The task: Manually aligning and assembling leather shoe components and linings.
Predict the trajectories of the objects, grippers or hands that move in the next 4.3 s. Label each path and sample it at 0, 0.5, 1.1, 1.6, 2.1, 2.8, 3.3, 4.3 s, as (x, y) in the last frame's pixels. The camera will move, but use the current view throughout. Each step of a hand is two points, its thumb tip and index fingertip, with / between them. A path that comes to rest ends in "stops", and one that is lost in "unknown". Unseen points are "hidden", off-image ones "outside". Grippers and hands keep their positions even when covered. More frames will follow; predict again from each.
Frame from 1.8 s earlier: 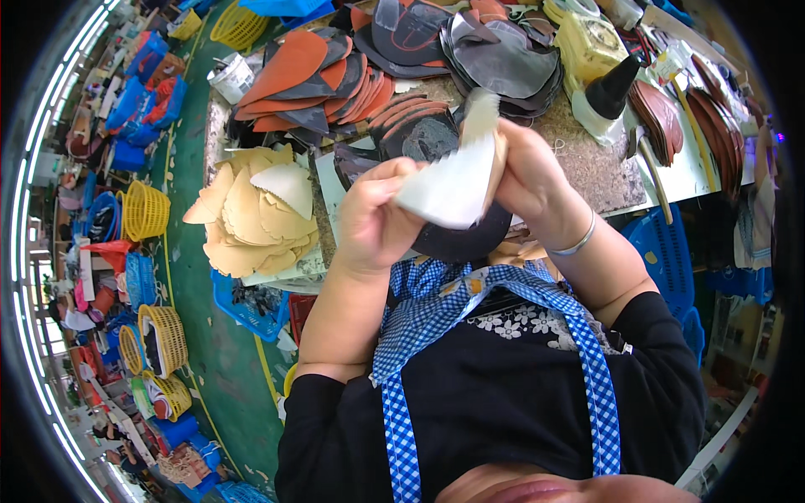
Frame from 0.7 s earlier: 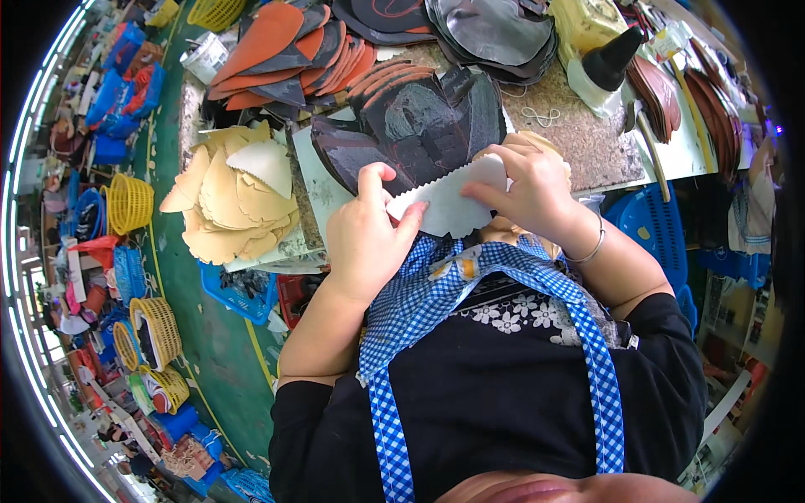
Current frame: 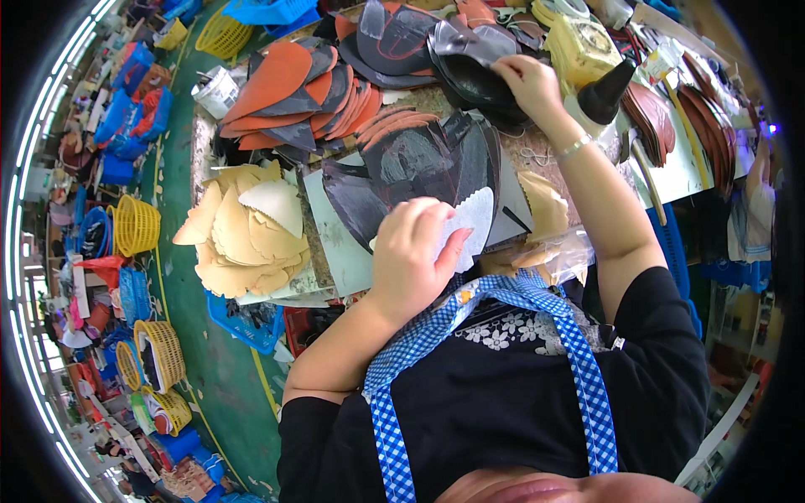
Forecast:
white serrated toe stiffener: (468, 224) (457, 230) (440, 240) stops
dark brown shoe lining: (475, 65) (437, 226) (333, 229) (370, 194) (373, 175) (371, 186) (371, 214) (438, 214)
clear plastic backing film: hidden hidden hidden hidden (431, 150) (379, 153) (531, 221) hidden
left hand: (458, 228)/(446, 206) (401, 176)/(388, 172) (404, 216)/(407, 190) (426, 203)/(413, 213) (446, 189)/(402, 157) (309, 128)/(304, 129) (250, 158)/(280, 147) (357, 204)/(381, 178)
right hand: (490, 72)/(492, 67) (438, 144)/(440, 129) (438, 203)/(416, 180) (440, 181)/(438, 173) (430, 136)/(435, 130) (396, 128)/(397, 116) (580, 216)/(576, 220) (520, 133)/(456, 142)

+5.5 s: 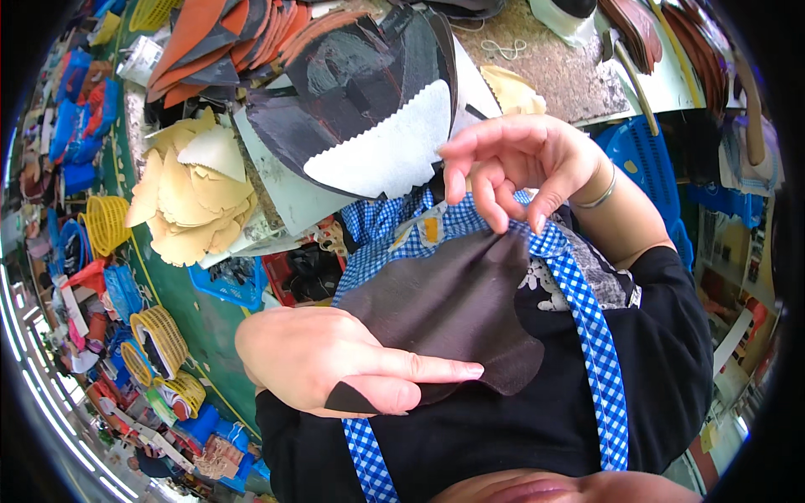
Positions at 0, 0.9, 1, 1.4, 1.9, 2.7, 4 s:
dark brown shoe lining: (447, 308) (446, 289) (451, 288) (394, 98) (369, 108) (363, 118) (344, 131)
left hand: (384, 408)/(475, 372) (383, 400)/(462, 373) (353, 403)/(417, 383) (372, 79)/(371, 8) (284, 117)/(289, 100) (307, 136)/(286, 130) (241, 77)/(233, 69)
right hand: (546, 231)/(442, 145) (564, 237)/(542, 198) (573, 154)/(548, 132) (436, 31)/(382, 79) (447, 98)/outside (421, 121)/(375, 56) (375, 208)/(326, 94)

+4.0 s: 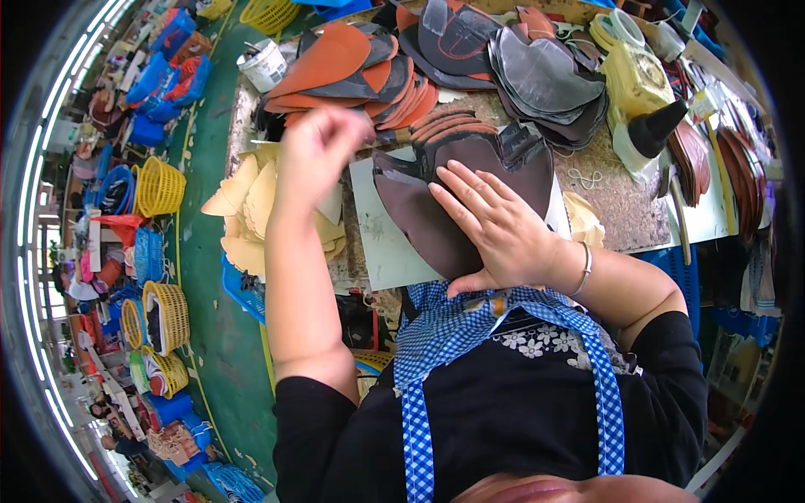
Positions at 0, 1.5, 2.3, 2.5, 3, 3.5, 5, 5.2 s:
orange and black leather upper: (324, 60) (556, 116) (478, 247) stops
orange and black leather upper: hidden (326, 88) (344, 87) stops
white serrated toe stiffener: (331, 204) (331, 204) (326, 141) (479, 206) (413, 158) (451, 154) (477, 232) (505, 223)
tan backing paper: hidden hidden hidden (479, 202) (411, 154) (441, 138) hidden (582, 230)
left hand: (371, 138)/(359, 124) (308, 120)/(286, 129) (334, 185)/(319, 173) (442, 222)/(430, 203) (442, 195)/(445, 178) (461, 218)/(442, 173) (436, 223)/(407, 195) (493, 261)/(497, 233)
right hand: (454, 290)/(443, 184) (590, 131)/(588, 94) (483, 222)/(491, 169) (499, 157)/(489, 130) (477, 192)/(463, 176) (487, 161)/(473, 159) (520, 215)/(553, 203) (531, 93)/(546, 83)

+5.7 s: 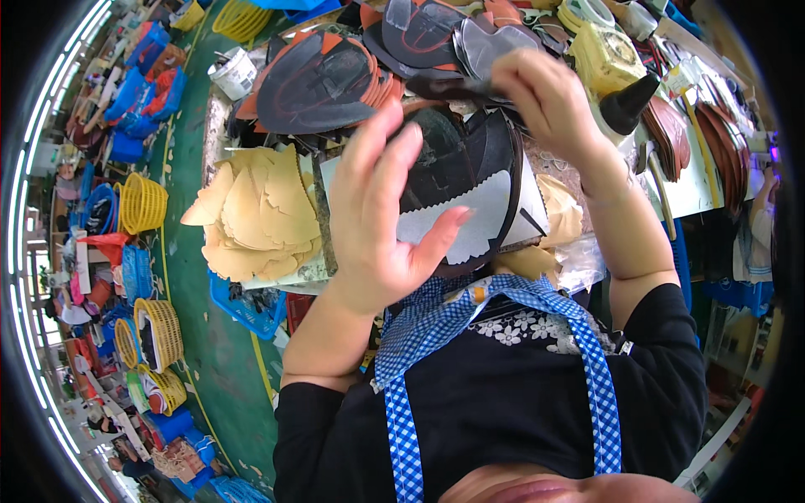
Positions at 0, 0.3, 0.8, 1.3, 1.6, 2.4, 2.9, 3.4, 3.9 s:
dark brown shoe lining: (459, 88) (467, 248) (304, 219) (359, 217) (384, 188) (403, 135) (378, 203) (544, 185) (487, 224)
clear plastic backing film: hidden hidden hidden hidden hidden (381, 115) (530, 160) hidden hidden
left hand: (460, 197)/(428, 148) (419, 179)/(408, 163) (403, 187)/(412, 160) (427, 190)/(425, 181) (432, 172)/(417, 182) (355, 124)/(364, 112) (254, 155)/(283, 146) (532, 221)/(526, 205) (404, 180)/(439, 175)
right hand: (499, 85)/(501, 77) (469, 147)/(470, 127) (435, 170)/(408, 152) (453, 184)/(445, 157) (461, 152)/(456, 147) (408, 163)/(398, 154) (590, 148)/(580, 146) (605, 207)/(565, 196) (563, 136)/(489, 144)

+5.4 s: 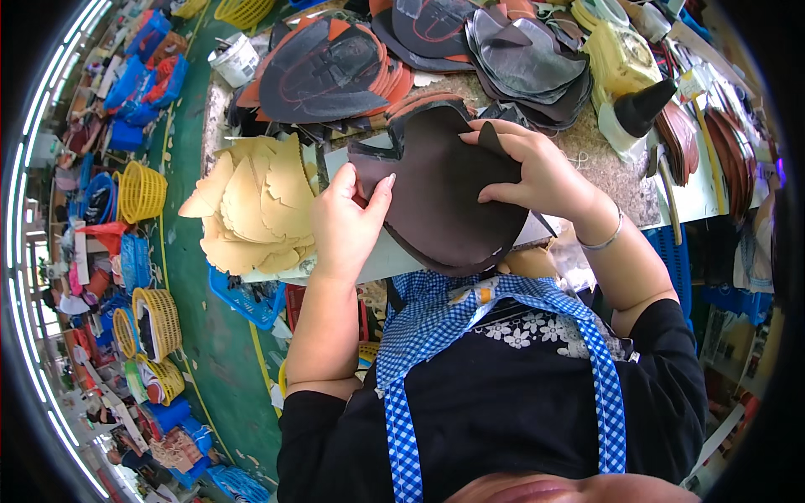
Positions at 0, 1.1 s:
dark brown shoe lining: (447, 191) (426, 195)
left hand: (390, 183)/(367, 189) (296, 116)/(297, 94)
right hand: (489, 194)/(467, 137) (440, 230)/(426, 141)

